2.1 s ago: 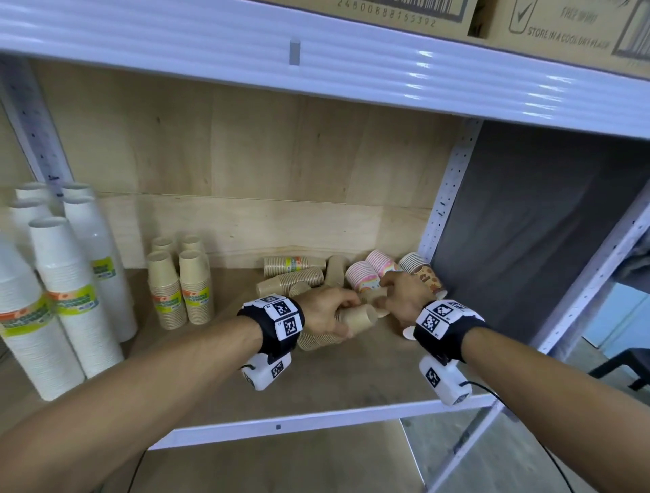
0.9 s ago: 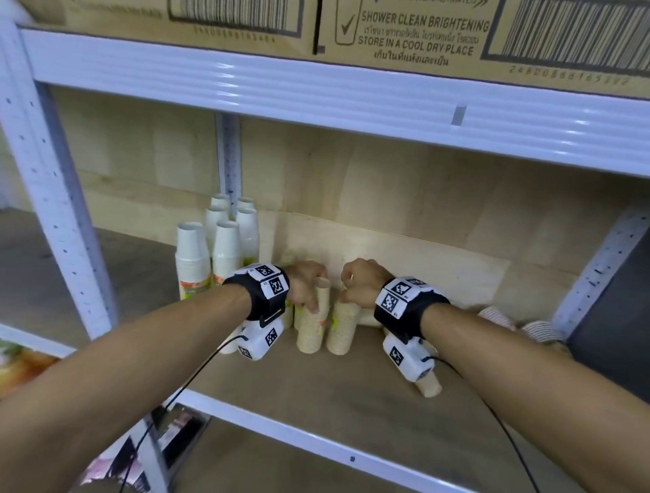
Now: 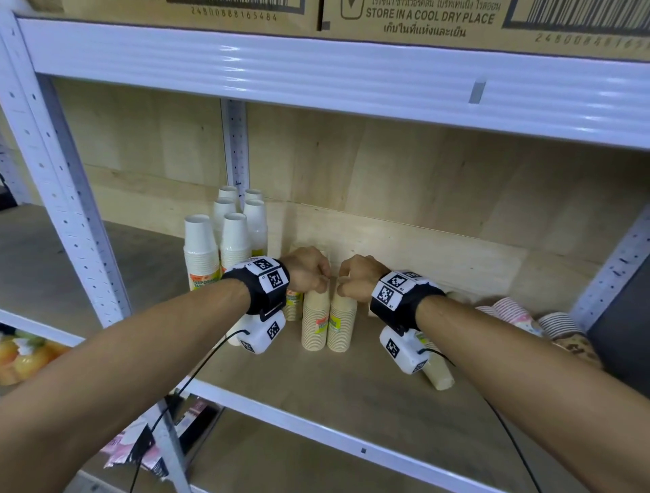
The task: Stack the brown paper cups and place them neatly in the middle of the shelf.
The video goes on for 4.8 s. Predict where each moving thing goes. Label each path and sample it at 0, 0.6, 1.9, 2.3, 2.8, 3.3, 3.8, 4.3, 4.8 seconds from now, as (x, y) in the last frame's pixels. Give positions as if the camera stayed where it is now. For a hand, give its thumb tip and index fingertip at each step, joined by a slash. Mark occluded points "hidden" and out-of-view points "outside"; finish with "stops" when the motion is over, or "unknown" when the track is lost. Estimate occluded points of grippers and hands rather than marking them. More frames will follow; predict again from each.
brown paper cup stack: (316, 317) (316, 318) (278, 306) (277, 303) (292, 277) stops
brown paper cup stack: (342, 319) (343, 319) (308, 310) (308, 307) (310, 286) stops
brown paper cup stack: (437, 368) (437, 368) (437, 368) (437, 368) (437, 368) (437, 368) (426, 327) (432, 329) (441, 325)
left hand: (325, 287)/(328, 279) (331, 283)/(330, 275) (294, 278)/(299, 276) (295, 263)/(300, 258) (366, 251)/(368, 241) (398, 305)/(404, 290) (386, 315)/(390, 300) (380, 310)/(390, 294) (390, 278)/(403, 269)
right hand: (344, 289)/(346, 281) (340, 288)/(346, 282) (309, 279)/(311, 278) (305, 273)/(312, 267) (381, 268)/(385, 255) (426, 327)/(436, 317) (417, 363)/(437, 339) (430, 362)/(446, 346) (440, 319)/(450, 305)

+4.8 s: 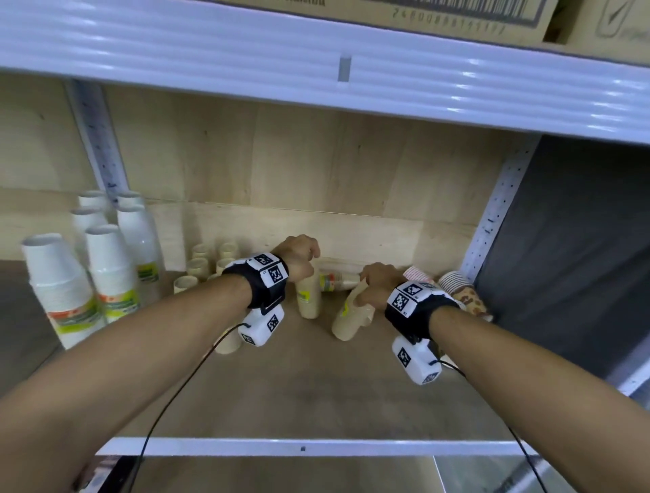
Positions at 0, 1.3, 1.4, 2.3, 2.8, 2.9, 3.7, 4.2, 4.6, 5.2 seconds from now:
brown paper cup stack: (309, 294) (306, 316) (306, 315) (308, 313) (282, 327) (266, 333) (182, 352) (184, 350) (184, 316) (184, 316)
brown paper cup stack: (352, 313) (335, 318) (334, 317) (334, 315) (318, 322) (307, 327) (220, 347) (220, 345) (217, 308) (217, 308)
left hand: (305, 270)/(317, 258) (319, 279)/(320, 267) (321, 279)/(320, 264) (319, 279)/(324, 269) (287, 291)/(292, 285) (273, 296)/(277, 291) (184, 319)/(189, 311) (186, 315)/(195, 306) (191, 279)/(207, 274) (312, 261)/(319, 241)
right hand: (357, 300)/(364, 285) (337, 287)/(343, 278) (339, 285)/(339, 276) (335, 282)/(338, 280) (311, 287)/(321, 281) (298, 292)/(305, 283) (207, 320)/(216, 305) (204, 315)/(212, 300) (229, 285)/(237, 270) (331, 276)/(333, 261)

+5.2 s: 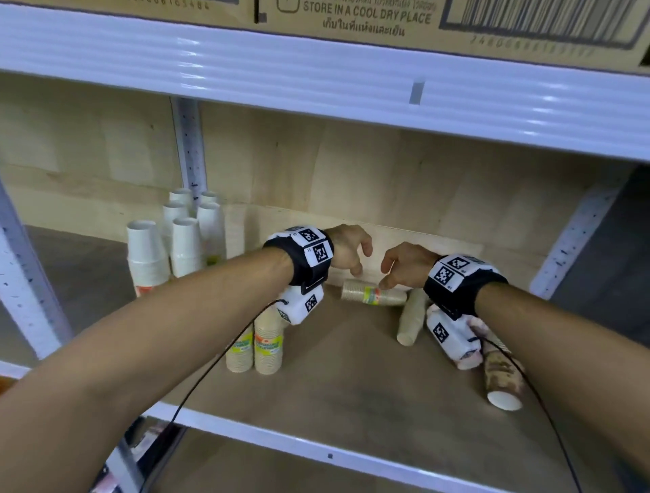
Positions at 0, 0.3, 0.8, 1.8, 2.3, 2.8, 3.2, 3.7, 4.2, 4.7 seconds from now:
brown paper cup stack: (373, 295) (373, 295) (391, 292) (388, 297) (389, 282) (384, 308) (384, 313) (383, 320) stops
brown paper cup stack: (412, 317) (412, 317) (419, 302) (416, 299) (416, 274) (418, 305) (415, 319) (413, 324) stops
left hand: (361, 271)/(370, 253) (386, 294)/(392, 270) (375, 300)/(385, 279) (373, 298)/(377, 285) (383, 300)/(382, 275) (385, 324)/(383, 287) (393, 316)/(388, 286) (402, 290)/(396, 278) stops
right hand: (379, 289)/(383, 273) (416, 315)/(411, 289) (412, 327)/(411, 309) (400, 331)/(391, 316) (407, 290)/(408, 279) (404, 292)/(416, 289) (410, 291)/(422, 289) (411, 293)/(415, 284) (410, 293)/(417, 289) (407, 295)/(413, 291)

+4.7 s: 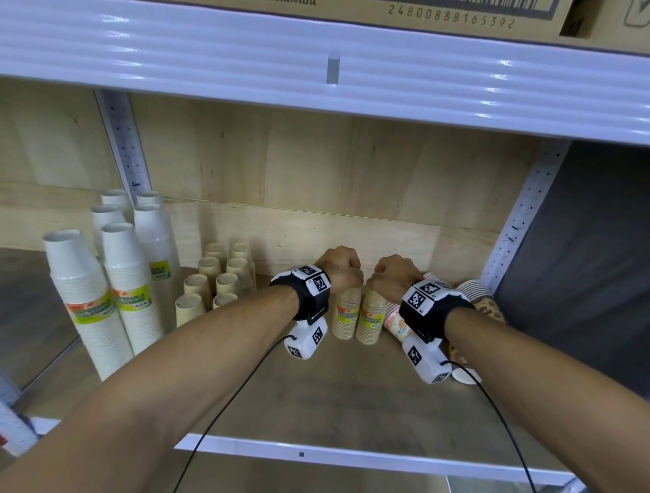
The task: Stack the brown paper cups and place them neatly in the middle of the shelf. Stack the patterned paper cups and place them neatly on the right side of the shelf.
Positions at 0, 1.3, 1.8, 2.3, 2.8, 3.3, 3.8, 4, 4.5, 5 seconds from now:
brown paper cup stack: (346, 311) (193, 384) (185, 385) (192, 338) stops
brown paper cup stack: (371, 315) (239, 371) (227, 374) (221, 332) stops
pink patterned cup stack: (395, 322) (395, 322) (395, 322) (395, 322) (395, 322) (395, 322) (414, 334) (415, 331) (418, 334) (411, 322)
tan patterned cup stack: (464, 368) (464, 368) (464, 368) (464, 368) (464, 368) (464, 368) (469, 342) (468, 340) (470, 338) (474, 329)
left hand: (362, 276)/(360, 270) (189, 335)/(200, 319) (182, 347)/(194, 329) (179, 319)/(194, 307) (311, 261)/(316, 242) (396, 306)/(410, 277) (416, 344)/(430, 314) (418, 348)/(428, 327) (408, 349)/(428, 323) (430, 326)/(426, 298)
right hand: (368, 284)/(375, 279) (230, 336)/(238, 324) (212, 339)/(222, 327) (219, 309)/(235, 298) (334, 265)/(347, 260) (438, 301)/(453, 287) (445, 354)/(480, 322) (464, 361)/(489, 323) (469, 366)/(494, 327) (479, 320)/(484, 315)

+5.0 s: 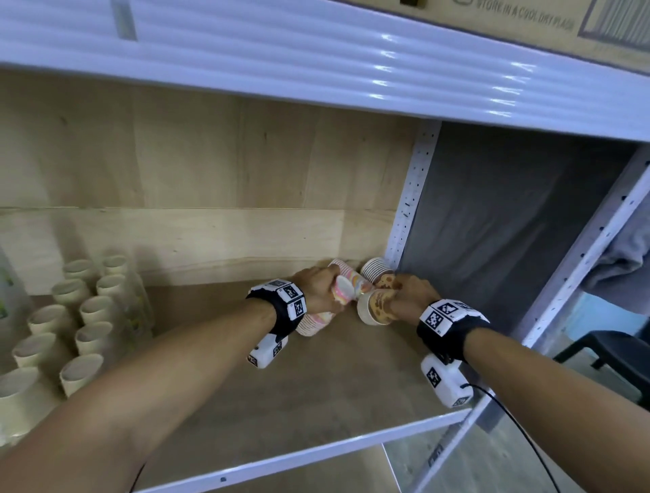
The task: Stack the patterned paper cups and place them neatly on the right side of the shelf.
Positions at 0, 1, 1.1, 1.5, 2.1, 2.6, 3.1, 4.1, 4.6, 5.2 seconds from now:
pink patterned cup stack: (325, 309) (325, 326) (326, 325) (316, 329) (252, 339) (190, 357) (187, 360) (188, 323) stops
tan patterned cup stack: (378, 306) (364, 329) (363, 330) (354, 332) (294, 335) (227, 355) (221, 359) (275, 305) stops
pink patterned cup stack: (352, 278) (352, 278) (352, 278) (352, 278) (352, 278) (352, 278) (352, 278) (352, 278) (366, 300) (362, 284)
tan patterned cup stack: (380, 272) (380, 272) (380, 272) (380, 272) (380, 272) (380, 272) (380, 272) (380, 272) (370, 282) (378, 278)
left hand: (343, 309)/(337, 283) (345, 304)/(346, 288) (345, 305)/(346, 290) (332, 308)/(334, 293) (260, 312)/(268, 293) (197, 326)/(208, 303) (199, 323)/(208, 302) (344, 312)/(350, 281) (343, 330)/(351, 303) (352, 308)/(350, 271)
right hand: (384, 295)/(389, 289) (354, 305)/(362, 293) (353, 304)/(362, 295) (344, 307)/(352, 301) (296, 302)/(302, 293) (234, 320)/(243, 306) (223, 319)/(236, 297) (370, 290)/(372, 287) (370, 306)/(373, 294) (372, 284)/(375, 276)

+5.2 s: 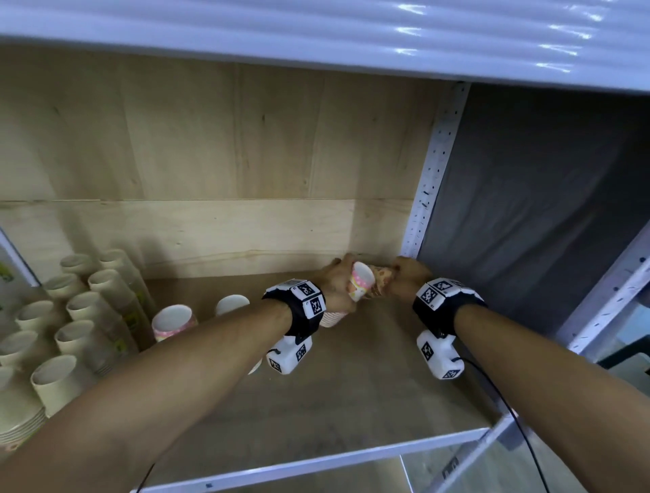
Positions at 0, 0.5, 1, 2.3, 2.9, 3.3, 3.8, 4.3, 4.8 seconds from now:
pink patterned cup stack: (175, 323) (175, 323) (175, 323) (175, 323) (175, 323) (175, 323) (175, 323) (175, 323) (179, 362)
tan patterned cup stack: (233, 308) (233, 308) (233, 308) (233, 308) (233, 308) (233, 308) (233, 308) (233, 308) (206, 379)
pink patterned cup stack: (350, 291) (336, 302) (332, 310) (326, 270) (321, 261) (321, 259) (312, 252) stops
tan patterned cup stack: (380, 280) (371, 312) (368, 321) (360, 268) (350, 250) (349, 250) (345, 254) stops
left hand: (356, 310)/(356, 269) (350, 303)/(336, 266) (348, 303)/(338, 262) (337, 248)/(336, 231) (327, 241)/(321, 226) (330, 238)/(323, 225) (301, 229)/(295, 215) (213, 284)/(213, 268) (189, 326)/(181, 324)
right hand: (381, 282)/(386, 273) (368, 279)/(372, 270) (368, 288)/(362, 272) (361, 248)/(360, 237) (346, 238)/(339, 234) (344, 238)/(340, 239) (321, 231)/(323, 219) (224, 301)/(226, 275) (233, 328)/(208, 307)

